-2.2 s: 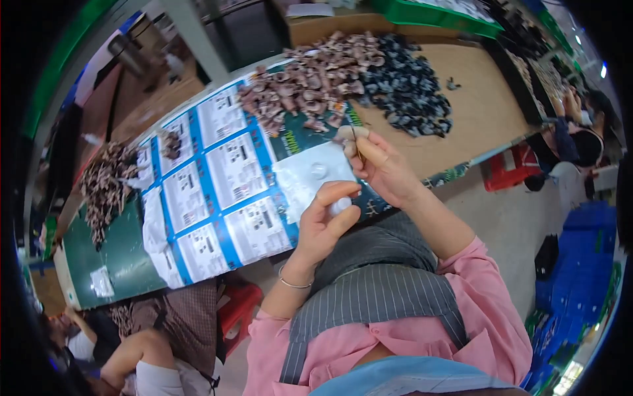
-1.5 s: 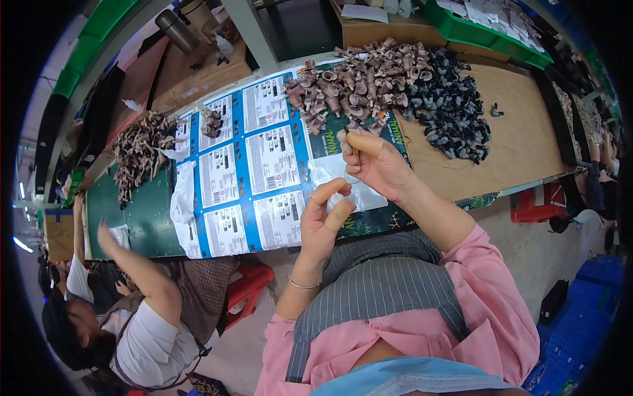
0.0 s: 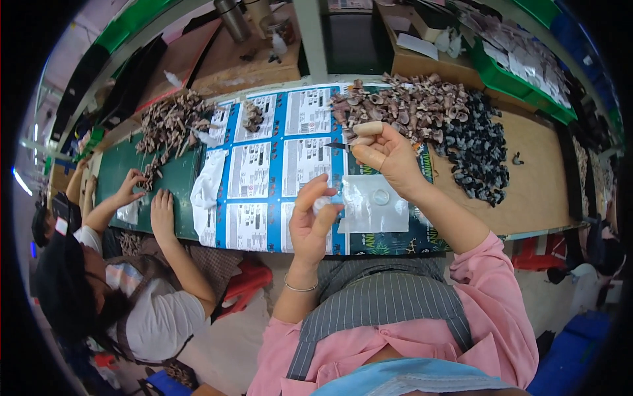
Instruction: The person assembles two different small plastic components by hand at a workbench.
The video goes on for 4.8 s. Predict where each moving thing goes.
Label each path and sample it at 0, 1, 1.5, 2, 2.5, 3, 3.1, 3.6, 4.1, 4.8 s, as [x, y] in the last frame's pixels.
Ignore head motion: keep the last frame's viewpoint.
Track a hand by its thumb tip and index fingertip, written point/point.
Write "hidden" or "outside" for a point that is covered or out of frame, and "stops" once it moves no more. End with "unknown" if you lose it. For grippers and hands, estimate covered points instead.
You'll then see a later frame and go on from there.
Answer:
small dark blade: [337, 146] [304, 141] [301, 157] [300, 154] [251, 11] outside outside outside outside hidden
small white glue bottle: [324, 205] [302, 206] [313, 185] [309, 198] [290, 205] [292, 204] [291, 204] [289, 205] [291, 206] [289, 196]
left hand: [330, 205]/[324, 181] [314, 205]/[301, 183] [330, 196]/[316, 172] [327, 203]/[312, 181] [300, 204]/[292, 187] [303, 203]/[295, 185] [302, 203]/[295, 186] [301, 203]/[294, 186] [302, 204]/[293, 187] [296, 199]/[286, 180]
right hand: [356, 151]/[354, 132] [323, 146]/[317, 127] [317, 160]/[313, 144] [315, 152]/[312, 139] [270, 17]/[259, 18] outside outside outside outside [420, 112]/[420, 106]

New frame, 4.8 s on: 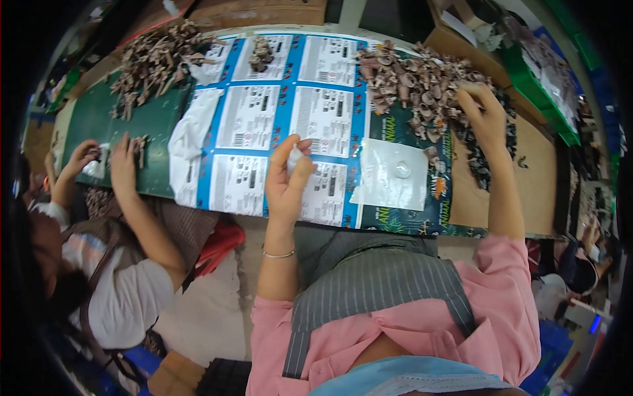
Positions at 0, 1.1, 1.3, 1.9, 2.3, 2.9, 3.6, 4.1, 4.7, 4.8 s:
small white glue bottle: [296, 156] [396, 210] [401, 207] [450, 175] [425, 169] [422, 171] [422, 173] [422, 171] [470, 110] [494, 73]
left hand: [305, 161]/[293, 137] [396, 220]/[388, 180] [406, 218]/[397, 175] [298, 166]/[292, 143] [285, 165]/[285, 147] [282, 168]/[282, 150] [281, 167]/[281, 150] [280, 164]/[280, 147] [293, 166]/[294, 150] [302, 165]/[303, 150]
right hand: [459, 95]/[460, 90] [394, 230]/[391, 202] [395, 224]/[392, 199] [448, 180]/[441, 167] [431, 177]/[429, 160] [438, 175]/[434, 169] [429, 182]/[429, 167] [425, 179]/[428, 168] [466, 120]/[469, 106] [485, 81]/[488, 76]

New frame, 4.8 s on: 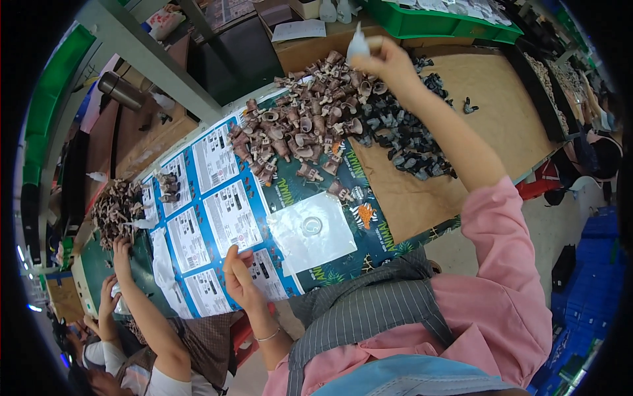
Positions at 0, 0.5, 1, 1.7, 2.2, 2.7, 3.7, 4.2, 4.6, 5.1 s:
small white glue bottle: [358, 47] [340, 22] hidden hidden hidden hidden hidden hidden hidden hidden
brown plastic figure torso: [339, 191] [339, 191] [339, 191] [279, 228] [248, 247] [261, 249] [272, 250] [281, 249] [287, 244] [295, 238]
gray and black plastic figure legs: hidden hidden hidden hidden hidden [352, 180] [314, 219] [319, 212] [320, 218] [311, 224]
left hand: [235, 262]/[234, 247] [235, 263]/[236, 249] [278, 230]/[277, 213] [320, 196]/[326, 187] [243, 251]/[233, 236] [258, 255]/[247, 240] [283, 251]/[269, 235] [291, 251]/[280, 235] [293, 245]/[282, 231] [296, 240]/[289, 225]
right hand: [352, 65]/[357, 53] [334, 25]/[345, 19] [370, 65]/[372, 48] [371, 183]/[363, 164] [366, 173]/[357, 158] [366, 186]/[368, 168] [336, 221]/[329, 216] [337, 220]/[335, 211] [336, 227]/[336, 217] [325, 238]/[327, 224]

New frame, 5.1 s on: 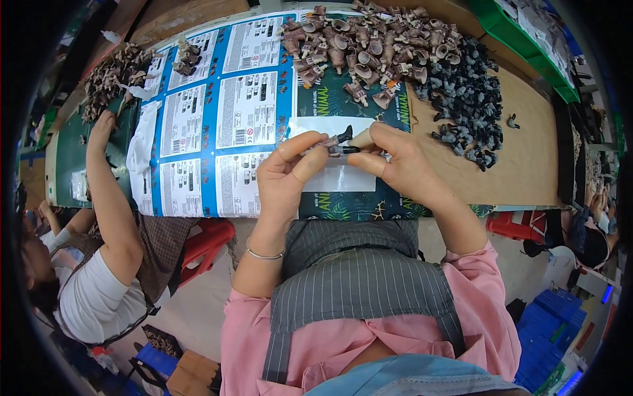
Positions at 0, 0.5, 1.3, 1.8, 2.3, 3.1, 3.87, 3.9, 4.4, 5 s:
brown plastic figure torso: [328, 146] [294, 144] hidden hidden [179, 82] hidden hidden hidden hidden hidden
gray and black plastic figure legs: [343, 142] [307, 147] hidden hidden [184, 74] hidden hidden hidden hidden hidden
brown plastic figure torso: [310, 76] [310, 76] [310, 76] [310, 76] [310, 76] [312, 74] [248, 135] [245, 136] [252, 154] [259, 174]
gray and black plastic figure legs: hidden hidden hidden hidden hidden [418, 129] [407, 144] [410, 142] [413, 133] [339, 139]
left hand: [319, 153]/[316, 135] [281, 147]/[284, 128] [278, 163]/[267, 141] [272, 161]/[265, 142] [188, 90]/[176, 78] [305, 89]/[305, 78] [252, 136]/[245, 118] [249, 142]/[240, 125] [252, 157]/[239, 131] [265, 180]/[257, 160]
right hand: [352, 163]/[359, 150] [315, 168]/[325, 156] [265, 161]/[268, 151] [267, 158]/[268, 150] [418, 142]/[416, 130] [439, 155]/[443, 142] [411, 124]/[404, 126] [417, 121]/[410, 119] [414, 148]/[421, 140] [360, 154]/[357, 144]

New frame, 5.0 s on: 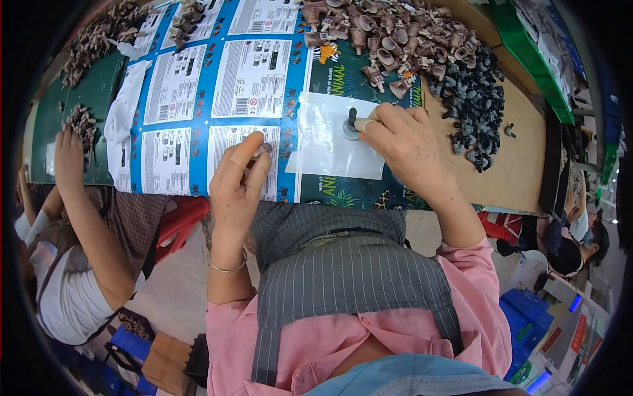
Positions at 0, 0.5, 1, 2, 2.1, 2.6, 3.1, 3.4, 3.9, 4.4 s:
brown plastic figure torso: [261, 150] [297, 132] [340, 122] [283, 81] [283, 88] [217, 72] [169, 65] [165, 49] hidden hidden
gray and black plastic figure legs: [351, 122] [362, 118] [362, 118] [294, 78] [295, 85] [231, 70] [184, 64] [174, 48] hidden hidden
brown plastic figure torso: [313, 39] [313, 39] [313, 39] [313, 39] [313, 39] [313, 39] [313, 39] [313, 39] [313, 39] [303, 50]
left hand: [263, 157]/[258, 135] [283, 137]/[283, 114] [328, 130]/[326, 106] [297, 90]/[293, 69] [296, 96]/[297, 77] [298, 101]/[296, 80] [189, 70]/[164, 42] [176, 58]/[147, 33] [292, 45]/[290, 12] [285, 52]/[286, 37]
right hand: [370, 139]/[369, 130] [376, 139]/[379, 127] [374, 137]/[376, 119] [320, 88]/[318, 74] [304, 90]/[305, 77] [293, 91]/[297, 84] [419, 126]/[421, 121] [444, 133]/[450, 127] [475, 128]/[482, 118] [454, 111]/[460, 101]

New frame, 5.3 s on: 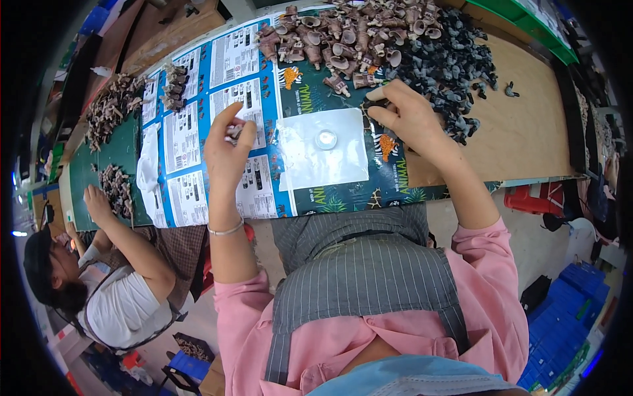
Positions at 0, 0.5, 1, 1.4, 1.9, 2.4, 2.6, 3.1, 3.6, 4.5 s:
brown plastic figure torso: [235, 129] [242, 146] [253, 148] [298, 151] [301, 144] [245, 158] [231, 166] hidden hidden [173, 130]
gray and black plastic figure legs: [371, 103] [363, 113] [331, 132] [340, 129] [317, 138] [260, 151] [252, 159] hidden hidden [185, 123]
left hand: [255, 126]/[243, 108] [249, 152]/[240, 136] [257, 155]/[249, 139] [299, 156]/[293, 137] [297, 150]/[295, 133] [242, 158]/[236, 141] [240, 164]/[221, 144] [271, 163]/[259, 143] [270, 166]/[263, 162] [188, 127]/[164, 113]
right hand: [373, 115]/[370, 98] [376, 123]/[375, 111] [350, 142]/[346, 131] [353, 143]/[353, 130] [329, 153]/[326, 138] [276, 165]/[271, 152] [270, 172]/[272, 168] [272, 164]/[269, 154] [261, 166]/[252, 163] [390, 131]/[391, 122]

